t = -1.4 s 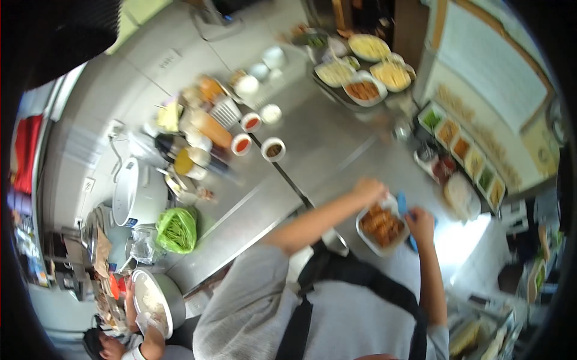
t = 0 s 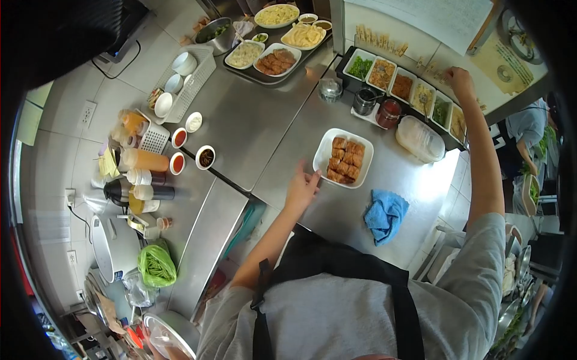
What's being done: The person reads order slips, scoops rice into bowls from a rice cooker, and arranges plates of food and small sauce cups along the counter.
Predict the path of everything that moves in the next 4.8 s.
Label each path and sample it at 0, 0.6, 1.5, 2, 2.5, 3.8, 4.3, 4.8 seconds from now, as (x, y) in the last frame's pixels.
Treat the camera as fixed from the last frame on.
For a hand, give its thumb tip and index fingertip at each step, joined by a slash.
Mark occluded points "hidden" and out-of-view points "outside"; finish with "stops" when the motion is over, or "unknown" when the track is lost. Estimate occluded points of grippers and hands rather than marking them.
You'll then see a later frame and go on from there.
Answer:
white square plate of spring rolls: (343, 158) (343, 158) (344, 155) (344, 155) (345, 154) (349, 148) stops
blue cloth: (385, 215) (385, 215) (380, 188) (373, 182) (368, 194) (266, 202) (250, 205) hidden
wooden clothespin: hidden (378, 120) (349, 127) stops
white cup of red sauce: (178, 163) (178, 163) (178, 163) (178, 163) (178, 163) (178, 163) (179, 161) (189, 156)
left hand: (318, 174)/(306, 160) (315, 157)/(312, 145) (316, 159)/(320, 150) (317, 159)/(319, 153) (317, 158)/(322, 154) (227, 205)/(219, 194) (183, 172)/(164, 159) (190, 162)/(171, 147)
right hand: (449, 74)/(448, 73) (387, 115)/(387, 113) (390, 156)/(390, 151) (373, 164)/(369, 159) (374, 183)/(370, 178) (278, 192)/(265, 178) (200, 174)/(183, 145) (202, 160)/(188, 134)

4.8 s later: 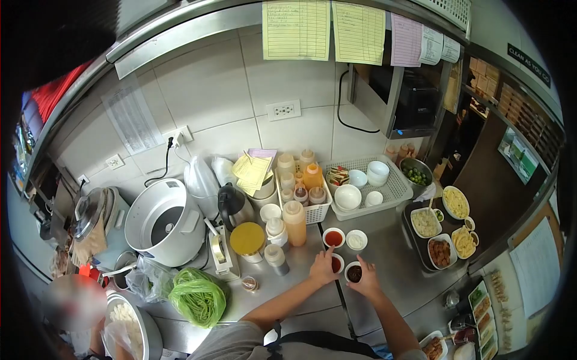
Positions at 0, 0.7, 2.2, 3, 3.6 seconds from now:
white cup of dark sauce: (354, 273) (366, 263) stops
left hand: (337, 275)/(332, 246) (348, 275)/(343, 255) (270, 302)/(280, 299) (306, 320)/(316, 321) (277, 338)/(273, 331)
right hand: (348, 284)/(360, 256) (363, 275)/(375, 249) (291, 336)/(281, 322) (301, 343)/(301, 338) (277, 342)/(265, 342)

